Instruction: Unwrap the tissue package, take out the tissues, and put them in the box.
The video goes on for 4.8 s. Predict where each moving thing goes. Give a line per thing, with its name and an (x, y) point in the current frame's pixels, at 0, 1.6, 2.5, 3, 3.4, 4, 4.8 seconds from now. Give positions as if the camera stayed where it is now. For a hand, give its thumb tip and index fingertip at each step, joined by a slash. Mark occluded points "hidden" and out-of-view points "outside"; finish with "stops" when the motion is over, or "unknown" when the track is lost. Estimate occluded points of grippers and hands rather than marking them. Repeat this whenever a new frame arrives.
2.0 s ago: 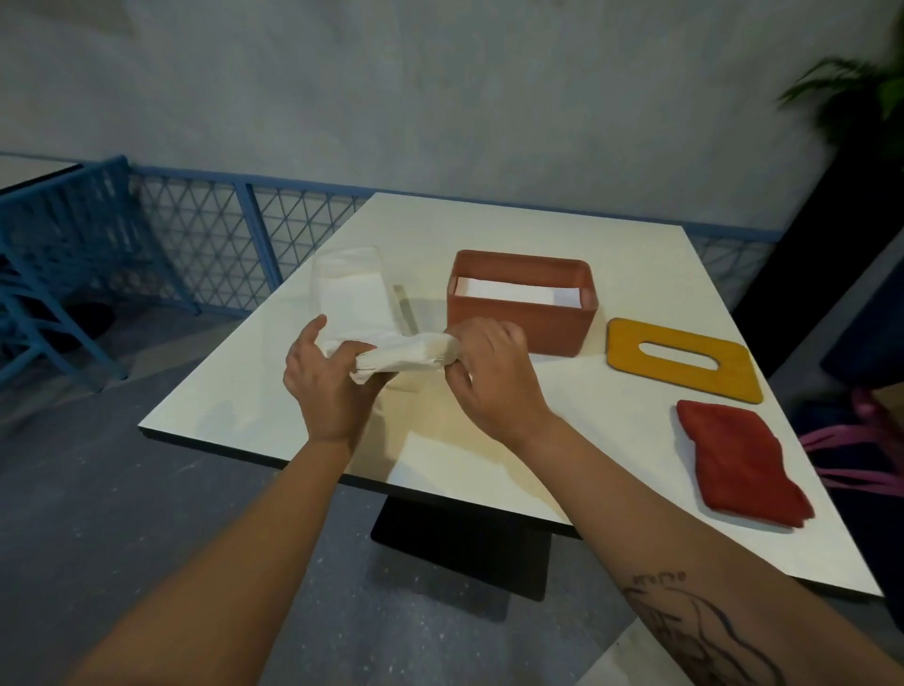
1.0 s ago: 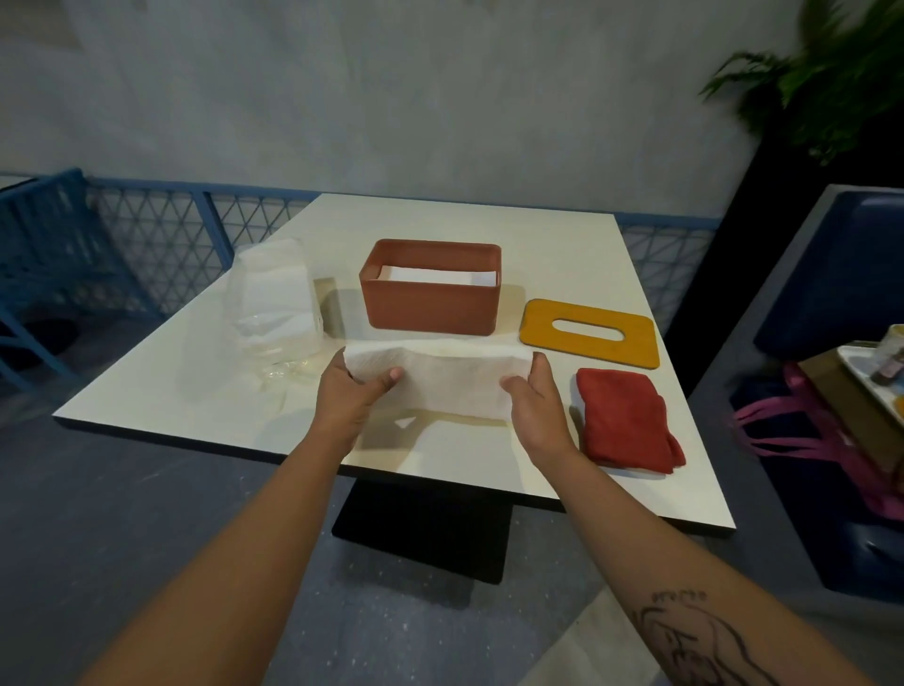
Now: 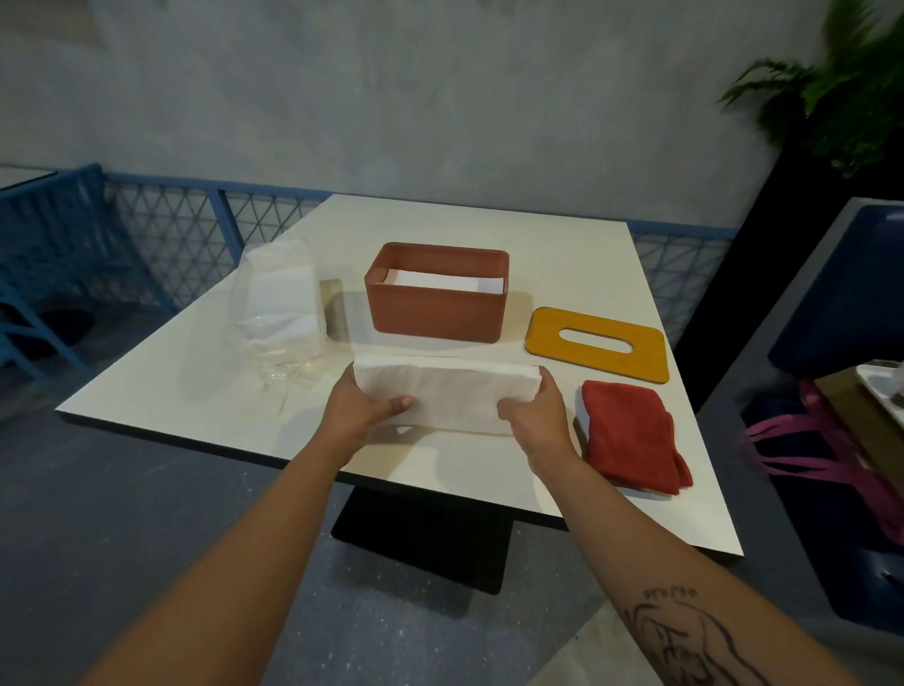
stack of white tissues: (448, 395) (442, 271) (445, 286) stops
left hand: (412, 398)/(384, 364) (400, 262)/(402, 229) (404, 281)/(411, 277) (416, 282)/(408, 284) (414, 274)/(420, 266) (293, 407)/(298, 390) (255, 355)/(245, 315)
right hand: (499, 405)/(511, 369) (487, 260)/(502, 235) (478, 283)/(472, 284) (467, 277)/(463, 283) (450, 292)/(452, 295) (357, 379)/(355, 376) (269, 337)/(271, 325)

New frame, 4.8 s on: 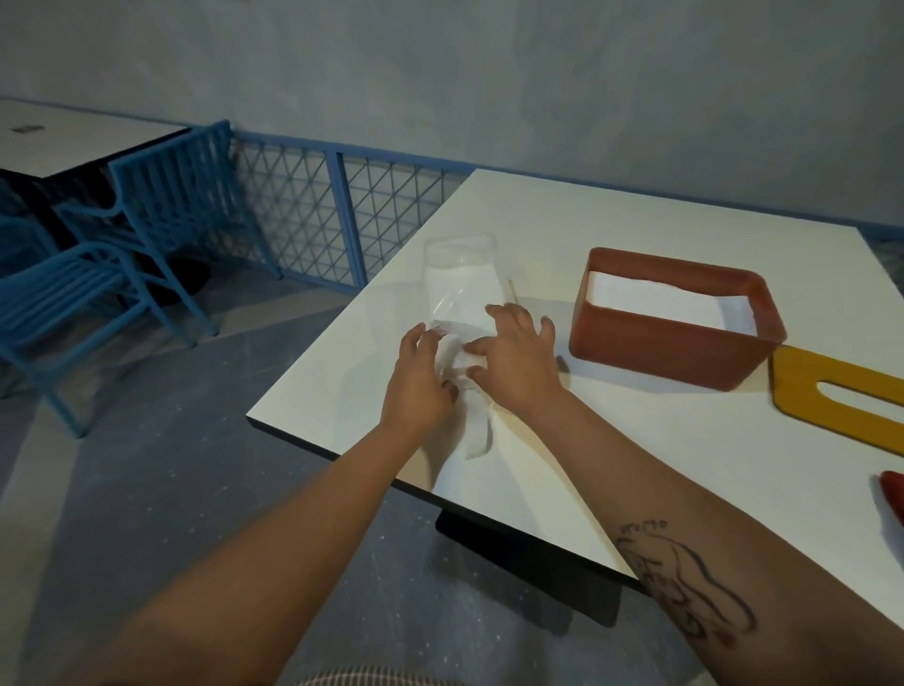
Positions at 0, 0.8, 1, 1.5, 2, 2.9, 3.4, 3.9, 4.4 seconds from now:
stack of white tissues: hidden hidden hidden (483, 374) (575, 439) (762, 508) (753, 482) (769, 298) (692, 271)
left hand: (448, 377)/(438, 328) (453, 364)/(440, 325) (452, 336)/(447, 321) (466, 400)/(468, 363) (538, 431)/(528, 418) (690, 474)/(638, 433) (674, 460)/(634, 418) (659, 283)/(650, 255) (635, 259)/(629, 199)
right hand: (468, 360)/(465, 342) (470, 341)/(465, 342) (473, 361)/(474, 363) (482, 409)/(492, 391) (644, 448)/(598, 422) (832, 516)/(853, 483) (815, 493)/(837, 460) (830, 318)/(863, 291) (765, 272)/(803, 233)

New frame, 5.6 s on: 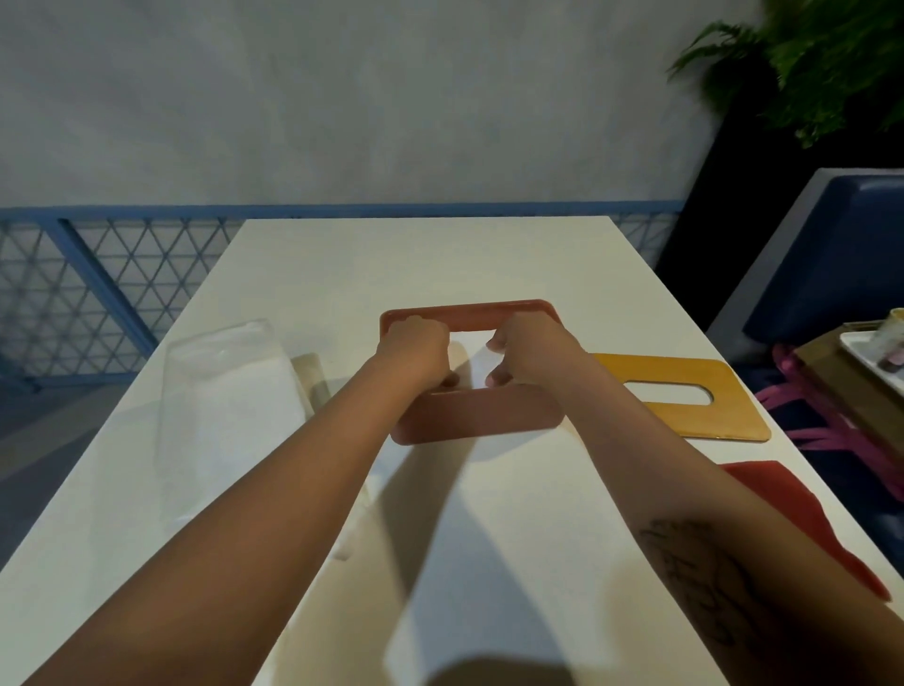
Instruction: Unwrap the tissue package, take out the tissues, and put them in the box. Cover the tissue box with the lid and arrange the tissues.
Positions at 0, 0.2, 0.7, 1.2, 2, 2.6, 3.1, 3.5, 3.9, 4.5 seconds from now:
yellow slotted lid: (672, 395) (672, 395) (672, 395) (672, 395) (677, 394) (686, 391) (712, 313) (556, 308) (492, 324) (476, 334)
left hand: (457, 375)/(435, 358) (455, 375)/(441, 348) (463, 347)/(446, 327) (651, 330)/(633, 310) (642, 399)/(601, 371) (655, 378)/(602, 356) (668, 289)/(607, 268) (494, 282)/(444, 270) (381, 315)/(362, 305) (377, 341)/(386, 332)
right hand: (490, 380)/(501, 353) (494, 384)/(495, 354) (535, 319)/(529, 307) (695, 340)/(683, 322) (727, 381)/(724, 377) (722, 381)/(729, 373) (730, 300)/(763, 296) (588, 285)/(616, 273) (537, 294)/(564, 275) (519, 305)/(547, 286)

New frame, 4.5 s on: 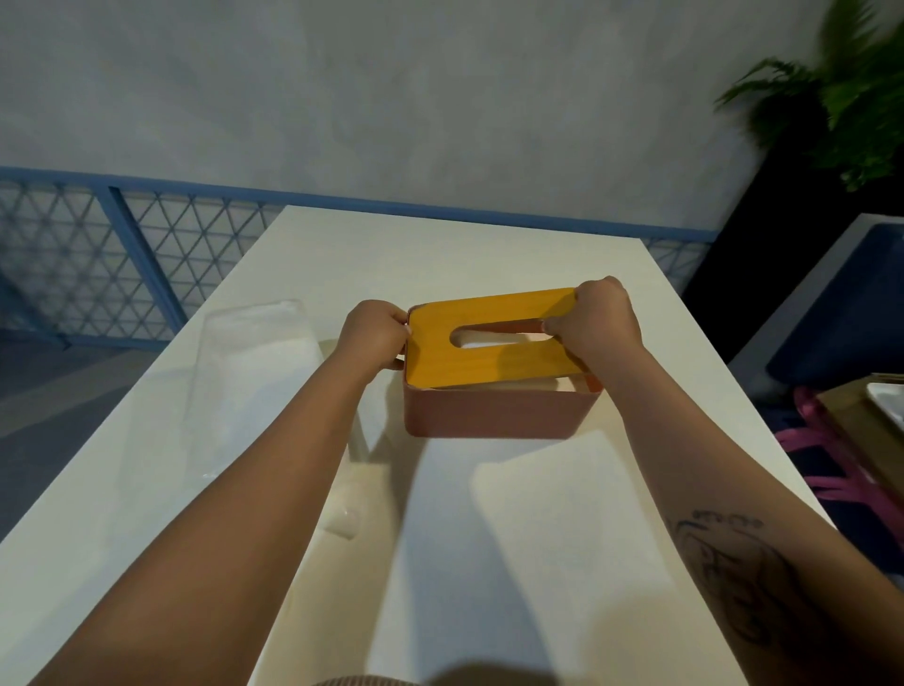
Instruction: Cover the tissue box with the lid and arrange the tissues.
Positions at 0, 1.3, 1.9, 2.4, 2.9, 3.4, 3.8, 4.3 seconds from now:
stack of white tissues: (506, 385) (506, 385) (506, 385) (506, 385) (495, 366) (485, 347) (498, 341) (504, 338)
left hand: (403, 333)/(412, 326) (428, 331)/(412, 328) (464, 337)/(414, 320) (453, 339)/(416, 326) (452, 338)/(413, 324) (455, 338)/(409, 327) (457, 333)/(404, 324) (451, 328)/(407, 324)
right hand: (545, 314)/(574, 299) (540, 338)/(565, 328) (532, 315)/(534, 299) (478, 345)/(464, 342) (465, 348)/(460, 353) (488, 337)/(489, 342) (496, 319)/(494, 327) (502, 311)/(502, 317)

